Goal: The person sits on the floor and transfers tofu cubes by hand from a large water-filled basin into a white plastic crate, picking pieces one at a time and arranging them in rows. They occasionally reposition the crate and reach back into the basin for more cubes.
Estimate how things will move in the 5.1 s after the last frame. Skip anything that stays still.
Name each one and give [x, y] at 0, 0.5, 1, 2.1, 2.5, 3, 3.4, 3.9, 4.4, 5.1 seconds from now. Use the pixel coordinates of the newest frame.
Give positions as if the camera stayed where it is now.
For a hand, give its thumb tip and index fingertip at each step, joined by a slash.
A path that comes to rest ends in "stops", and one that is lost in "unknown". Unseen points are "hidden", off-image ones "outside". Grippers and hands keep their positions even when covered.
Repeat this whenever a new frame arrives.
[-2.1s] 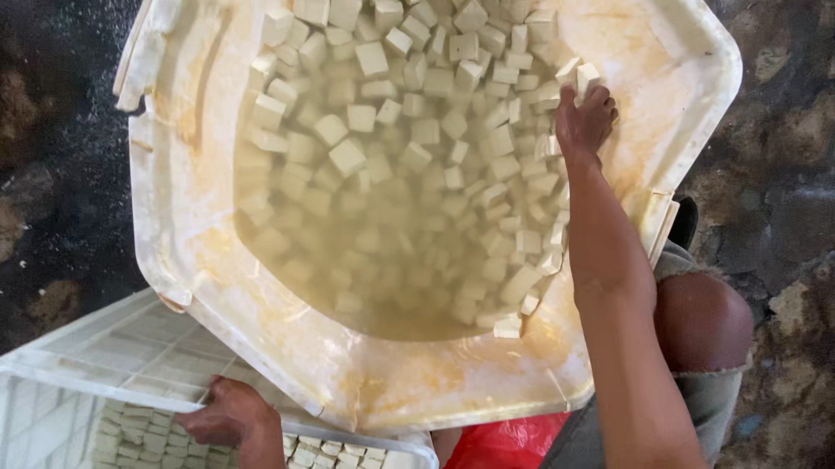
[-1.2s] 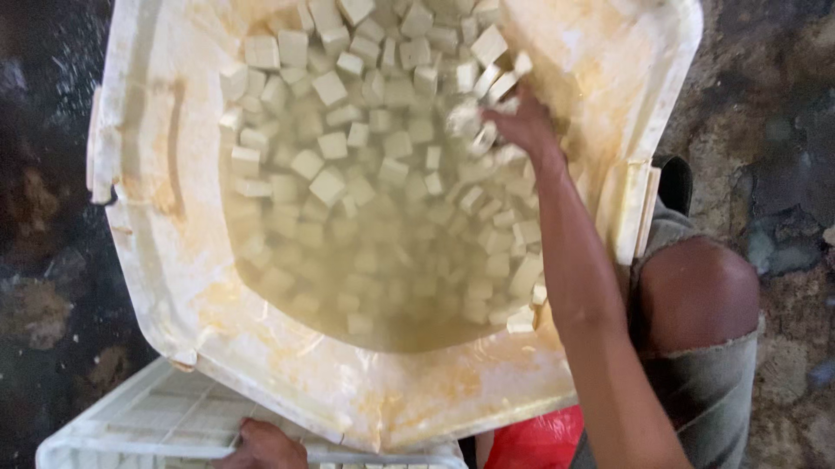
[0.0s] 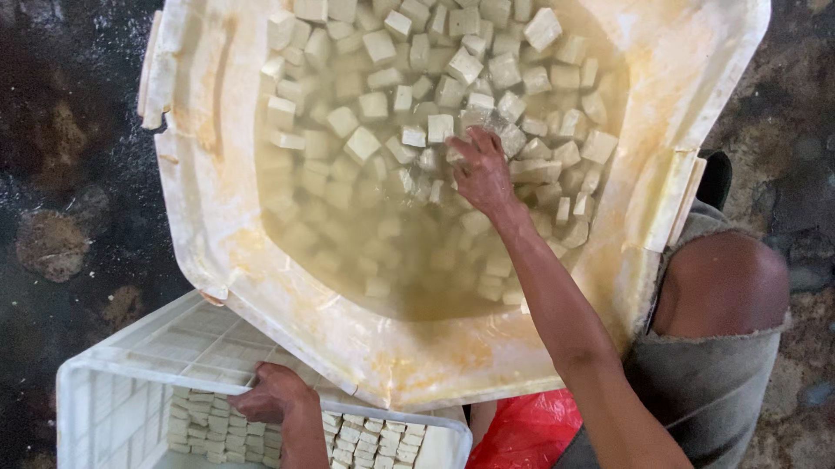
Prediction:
white plastic crate with tofu rows: [235, 410] [239, 416] [230, 423] [226, 424] [214, 427] [206, 430] [195, 446] [253, 419] stops
handful of tofu cubes: hidden hidden hidden [383, 147] [370, 157] [342, 124] [334, 117] [214, 374] [303, 366] hidden
left hand: [259, 365]/[236, 391] [264, 361]/[242, 386] [266, 355]/[242, 383] [276, 350]/[258, 371] [276, 343]/[264, 365] [272, 337]/[250, 363] [265, 330]/[248, 347] [244, 352]/[266, 335] [299, 387]/[284, 368] [314, 394]/[289, 392]
right hand: [460, 168]/[453, 144] [461, 156]/[452, 132] [406, 139]/[416, 108] [377, 167]/[360, 141] [370, 177]/[344, 148] [328, 131]/[322, 95] [318, 134]/[331, 81] [234, 399]/[192, 350] [329, 347]/[309, 360] [393, 272]/[365, 261]

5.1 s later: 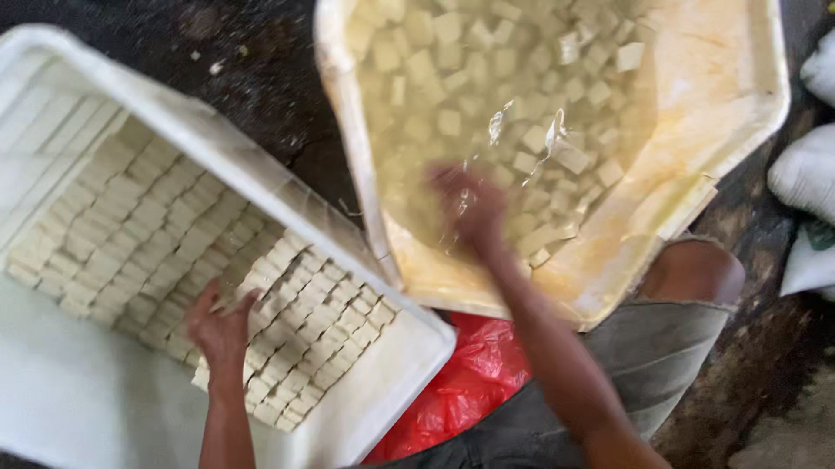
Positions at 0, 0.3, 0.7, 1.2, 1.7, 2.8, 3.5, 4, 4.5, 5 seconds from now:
white plastic crate with tofu rows: [196, 280] [196, 280] [188, 279] [178, 273] [170, 269] [149, 260] [176, 292] [176, 292] [176, 292] [171, 268]
handful of tofu cubes: hidden hidden hidden hidden [450, 110] [414, 113] [198, 288] [205, 301] hidden hidden
left hand: [254, 292]/[223, 279] [231, 188]/[221, 186] [239, 174]/[213, 186] [253, 177]/[216, 195] [257, 175]/[228, 192] [258, 165]/[234, 177] [119, 313]/[106, 290] [201, 302]/[194, 276] [239, 264]/[210, 260] [272, 184]/[232, 216]
right hand: [447, 192]/[435, 166] [516, 149]/[524, 121] [483, 141]/[492, 117] [470, 131]/[484, 111] [450, 104]/[478, 82] [413, 123]/[403, 79] [213, 314]/[172, 280] [227, 303]/[188, 292] [457, 149]/[451, 139] [411, 157]/[411, 133]

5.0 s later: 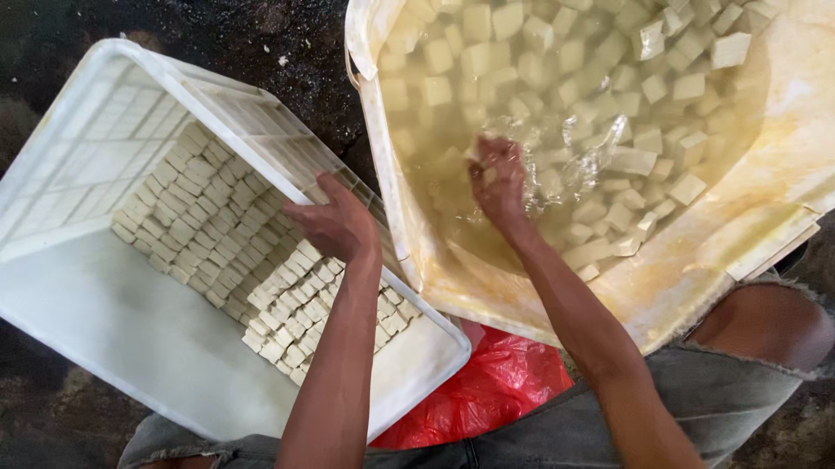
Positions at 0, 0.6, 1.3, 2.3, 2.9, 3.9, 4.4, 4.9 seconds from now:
white plastic crate with tofu rows: [222, 248] [215, 255] [214, 248] [221, 240] [203, 241] [216, 261] stops
handful of tofu cubes: hidden hidden hidden [395, 106] [434, 102] [296, 188] [326, 197] hidden
left hand: [321, 172]/[286, 199] [329, 173]/[288, 198] [331, 175]/[289, 206] [337, 184]/[286, 215] [341, 167]/[312, 195] [289, 200]/[273, 170] [314, 189]/[314, 191] [340, 185]/[314, 164]
right hand: [467, 149]/[470, 124] [449, 154]/[450, 132] [420, 83]/[443, 33] [386, 121]/[376, 75] [423, 100]/[421, 72] [328, 188]/[309, 186] [332, 195]/[332, 184] outside

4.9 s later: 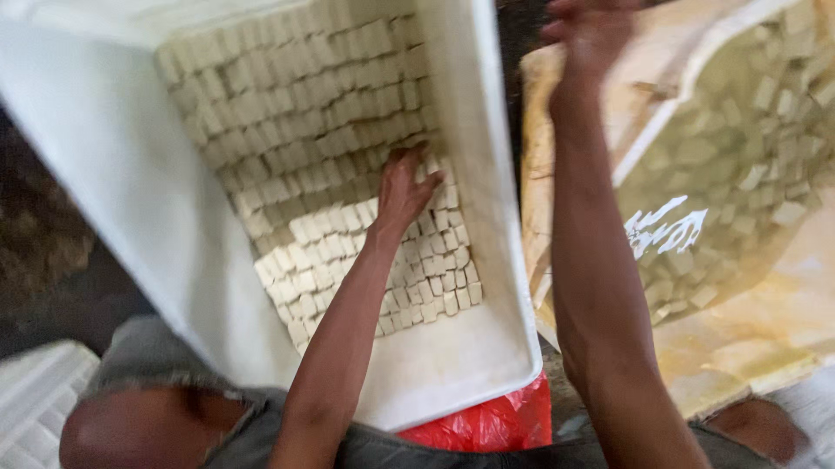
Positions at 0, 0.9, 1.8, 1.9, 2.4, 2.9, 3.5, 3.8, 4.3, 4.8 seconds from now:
white plastic crate with tofu rows: [307, 182] [297, 192] [303, 181] [303, 181] [303, 181] [303, 181] [303, 181] [303, 181] [317, 192] [346, 182]
left hand: [447, 170]/[428, 134] [421, 185]/[407, 173] [350, 152]/[353, 126] [370, 164]/[378, 140] [412, 182]/[395, 160] [401, 173]/[385, 155] [386, 184]/[386, 169] [427, 131]/[380, 116] [433, 132]/[375, 108] [454, 132]/[386, 112]
right hand: outside [467, 170]/[475, 165] [397, 161]/[384, 144] [400, 164]/[394, 156] [665, 205]/[664, 193] [620, 231]/[595, 246] [645, 242]/[644, 234] [582, 169]/[581, 156] [553, 74]/[565, 84] [543, 98]/[564, 69]

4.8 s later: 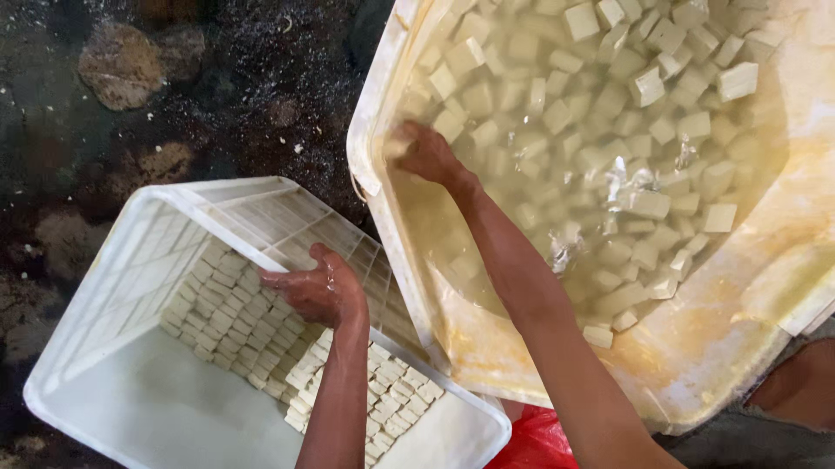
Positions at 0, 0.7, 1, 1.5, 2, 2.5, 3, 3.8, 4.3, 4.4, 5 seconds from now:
white plastic crate with tofu rows: [254, 339] [252, 333] [254, 327] [245, 324] [253, 343] [266, 357] stops
handful of tofu cubes: [397, 145] [564, 105] [548, 114] [653, 86] [623, 94] [295, 316] [260, 355] [265, 318] [327, 314] [330, 309] [339, 319]
left hand: [317, 246]/[259, 270] [300, 253]/[240, 291] [289, 258]/[229, 297] [273, 269]/[216, 307] [297, 241]/[235, 280] [218, 317]/[216, 297] [214, 350]/[227, 339] [265, 359]/[260, 357] [291, 350]/[291, 358] [283, 357]/[288, 358] [300, 352]/[279, 355]
right hand: [386, 160]/[394, 123] [537, 115]/[553, 75] [532, 132]/[532, 91] [629, 87]/[692, 45] [620, 97]/[651, 64] [312, 347]/[284, 283] [270, 368]/[240, 350] [263, 329]/[263, 305] [329, 325]/[325, 297] [331, 319]/[325, 293] [331, 319]/[336, 307]

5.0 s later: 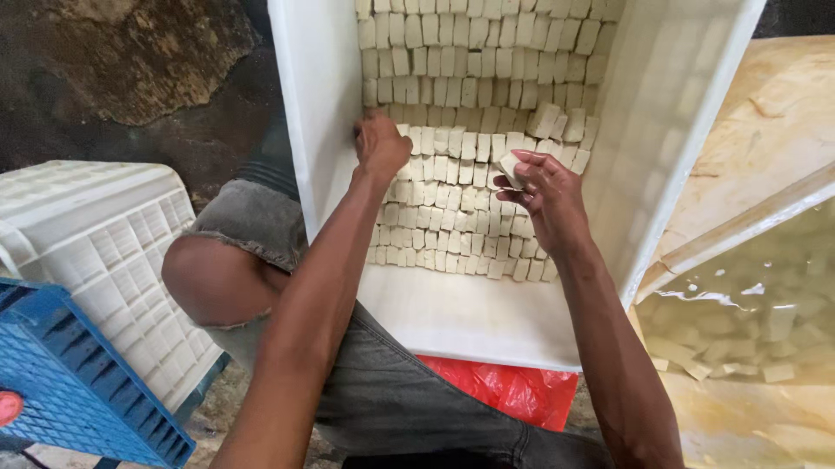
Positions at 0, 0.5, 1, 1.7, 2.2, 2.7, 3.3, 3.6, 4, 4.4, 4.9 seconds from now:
large stained plastic basin: [750, 274] [750, 274] [750, 274] [750, 274] [808, 285] [765, 265] [804, 265] [764, 241] [755, 232] [767, 230] [780, 261]
handful of tofu cubes: [514, 169] [485, 138] hidden hidden hidden hidden hidden hidden hidden hidden hidden
left hand: [402, 137]/[378, 114] [437, 144]/[396, 104] [449, 140]/[411, 95] [458, 179]/[453, 163] [612, 245]/[575, 233] [578, 238]/[526, 234] [539, 228]/[510, 218] [540, 236]/[519, 216] [549, 234]/[492, 245] [598, 241]/[520, 243] [663, 255]/[594, 278]
right hand: [521, 166]/[514, 154] [488, 140]/[479, 120] [362, 136]/[364, 116] [798, 439]/[812, 433] outside outside outside outside outside outside outside

